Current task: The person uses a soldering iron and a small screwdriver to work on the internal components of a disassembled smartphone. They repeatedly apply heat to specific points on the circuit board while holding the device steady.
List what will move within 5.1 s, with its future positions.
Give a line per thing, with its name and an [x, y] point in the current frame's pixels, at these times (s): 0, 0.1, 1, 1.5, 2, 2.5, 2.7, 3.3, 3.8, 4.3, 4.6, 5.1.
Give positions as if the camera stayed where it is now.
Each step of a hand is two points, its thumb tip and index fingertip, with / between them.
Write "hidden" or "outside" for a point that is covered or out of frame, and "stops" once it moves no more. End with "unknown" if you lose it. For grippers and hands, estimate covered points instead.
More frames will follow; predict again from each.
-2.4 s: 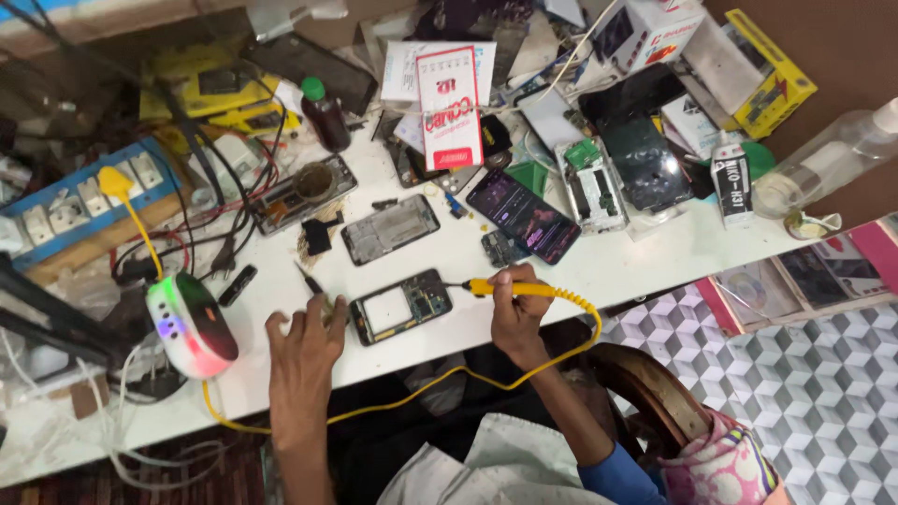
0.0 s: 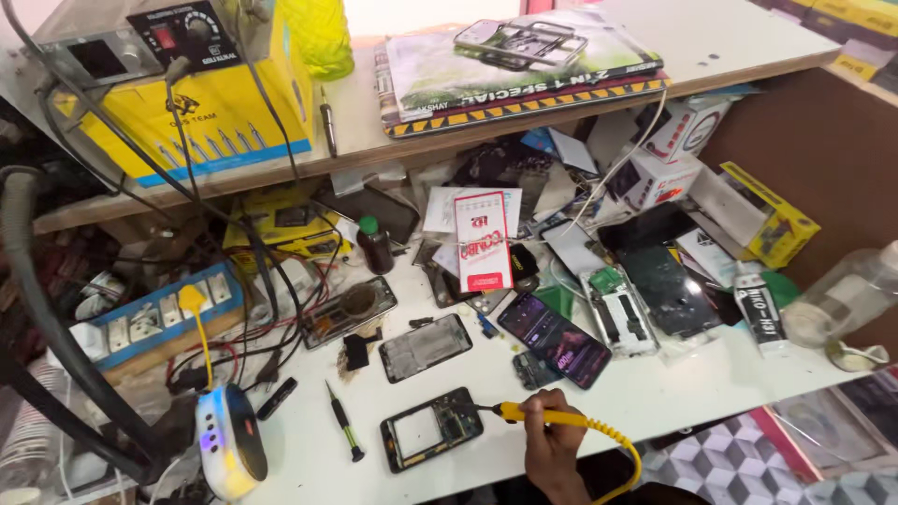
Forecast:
yellow soldering iron: [522, 412] [518, 407] [533, 401] [510, 413] [532, 410] [539, 402] [549, 397] [539, 402] [537, 404] [539, 400] [538, 395] [538, 393]
small black and green screwdriver: [342, 419] [342, 419] [342, 419] [342, 419] [342, 419] [335, 458] [373, 458] [381, 442] [367, 445] [362, 423] [354, 394] [411, 386]
opened black phone frame with circuit board: [432, 428] [432, 428] [432, 428] [432, 428] [432, 428] [432, 428] [432, 428] [429, 406] [430, 403] [425, 407] [424, 402] [437, 417]
right hand: [529, 394]/[526, 404] [530, 400]/[527, 409] [552, 427]/[556, 409] [505, 452]/[525, 425] [573, 437]/[559, 414] [578, 428]/[569, 405] [571, 439]/[575, 414] [563, 431]/[570, 406] [559, 424]/[564, 410] [576, 423]/[567, 406] [568, 419]/[568, 398] [560, 424]/[565, 397]

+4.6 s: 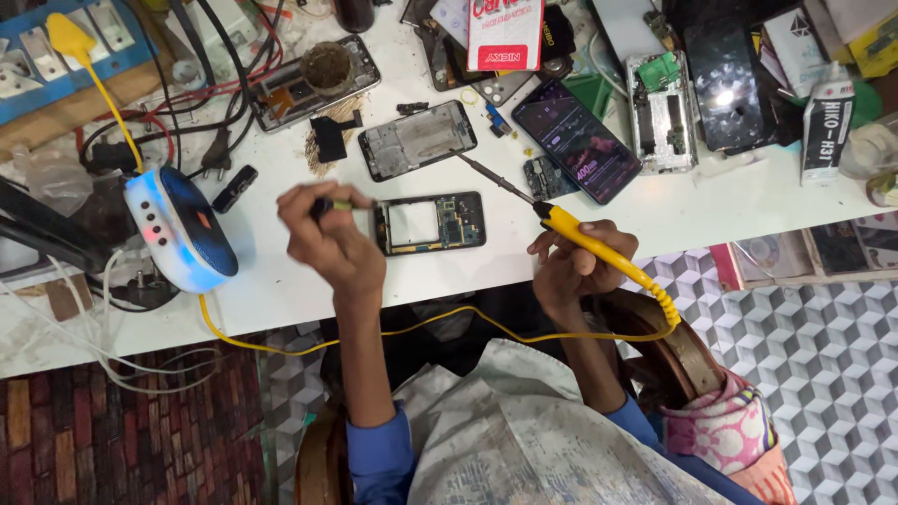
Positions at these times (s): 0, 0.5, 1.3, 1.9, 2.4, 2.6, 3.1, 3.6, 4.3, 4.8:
yellow soldering iron: [561, 222] [565, 220] [572, 224] [574, 224] [553, 220] [558, 225] [558, 221] [551, 227] [521, 236] [518, 196]
small black and green screwdriver: [337, 206] [409, 199] [373, 247] [348, 277] [330, 276] [336, 254] [374, 263] [366, 270] [359, 275] [353, 274]
opened black phone frame with circuit board: [429, 223] [444, 241] stops
left hand: [327, 205]/[332, 189] [401, 203]/[414, 181] [381, 238]/[385, 225] [340, 276]/[319, 251] [315, 280]/[291, 262] [320, 262]/[296, 225] [373, 256]/[371, 232] [374, 263]/[354, 230] [366, 269]/[340, 241] [360, 265]/[329, 238]
right hand: [593, 252]/[595, 227] [588, 259]/[594, 227] [620, 260]/[603, 231] [639, 226]/[609, 223] [605, 233]/[585, 221] [610, 233]/[589, 224] [609, 227]/[587, 220] [599, 234]/[578, 227] [534, 224]/[528, 238] [549, 166]/[537, 170]

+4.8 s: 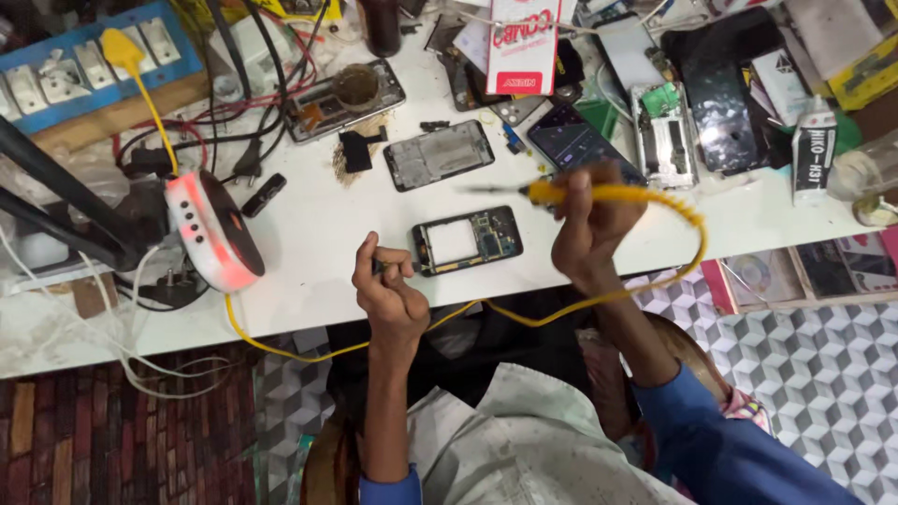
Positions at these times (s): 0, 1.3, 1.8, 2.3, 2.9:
yellow soldering iron: [544, 192] [422, 98] [518, 83] [614, 221] [596, 229]
left hand: [389, 260]/[365, 232] [392, 266]/[376, 245] [395, 267]/[378, 245] [401, 266]/[366, 245] [394, 278]/[364, 256]
right hand: [574, 164]/[561, 170] [434, 105]/[426, 90] [552, 91]/[546, 77] [661, 224]/[628, 214] [649, 221]/[627, 226]

